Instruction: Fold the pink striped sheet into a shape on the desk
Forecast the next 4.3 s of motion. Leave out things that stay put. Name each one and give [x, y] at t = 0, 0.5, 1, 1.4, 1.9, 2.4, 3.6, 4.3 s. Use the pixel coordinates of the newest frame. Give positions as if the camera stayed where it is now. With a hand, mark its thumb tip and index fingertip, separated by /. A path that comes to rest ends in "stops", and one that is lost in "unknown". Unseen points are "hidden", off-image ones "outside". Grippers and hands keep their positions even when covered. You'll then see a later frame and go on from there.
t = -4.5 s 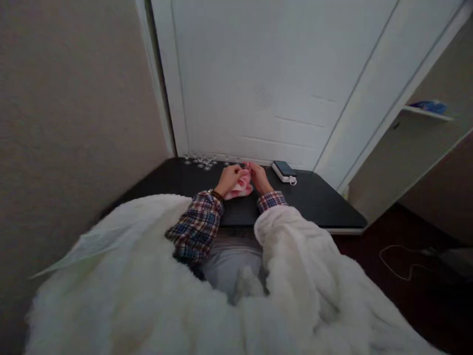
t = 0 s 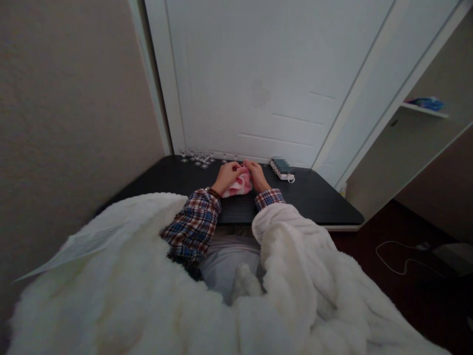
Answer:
left hand: [245, 170]/[242, 172] [245, 169]/[242, 172] [242, 165]/[244, 167] [240, 165]/[242, 167] [242, 167]/[243, 170] [243, 166]/[242, 169] [238, 163]/[233, 161] [239, 163]/[235, 159]
right hand: [244, 160]/[244, 167] [245, 158]/[241, 164] [244, 160]/[242, 161] [244, 161]/[241, 163] [243, 162]/[240, 163] [242, 162]/[240, 163] [236, 167]/[239, 169] [239, 165]/[239, 170]

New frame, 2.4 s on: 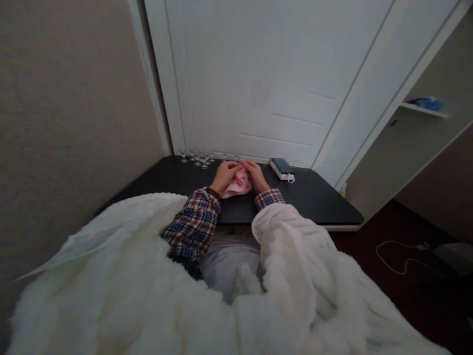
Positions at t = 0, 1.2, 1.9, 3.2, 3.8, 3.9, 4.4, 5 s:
left hand: [243, 166]/[242, 169] [237, 163]/[233, 161] [239, 163]/[235, 159] [240, 164]/[234, 160] [240, 163]/[235, 161] [241, 163]/[237, 162] [241, 166]/[242, 168] [240, 166]/[239, 164]

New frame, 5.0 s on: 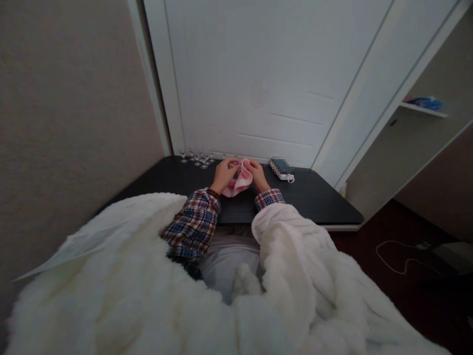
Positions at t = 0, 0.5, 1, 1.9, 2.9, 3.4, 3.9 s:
left hand: [239, 166]/[239, 164] [238, 165]/[236, 165] [238, 165]/[235, 163] [240, 168]/[240, 165] [241, 162]/[239, 170] [234, 158]/[238, 172] [239, 163]/[237, 167]

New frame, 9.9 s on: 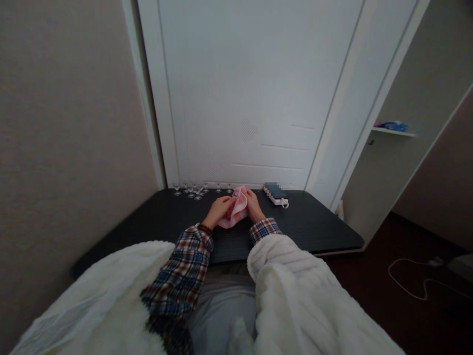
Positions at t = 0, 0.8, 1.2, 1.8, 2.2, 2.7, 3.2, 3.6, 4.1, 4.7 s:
left hand: [236, 199]/[236, 206] [232, 201]/[234, 203] [234, 197]/[236, 203] [230, 195]/[232, 200] [227, 194]/[231, 202] [228, 197]/[231, 205] [226, 196]/[230, 202] [223, 195]/[228, 201] [225, 195]/[230, 202] [232, 195]/[233, 200]

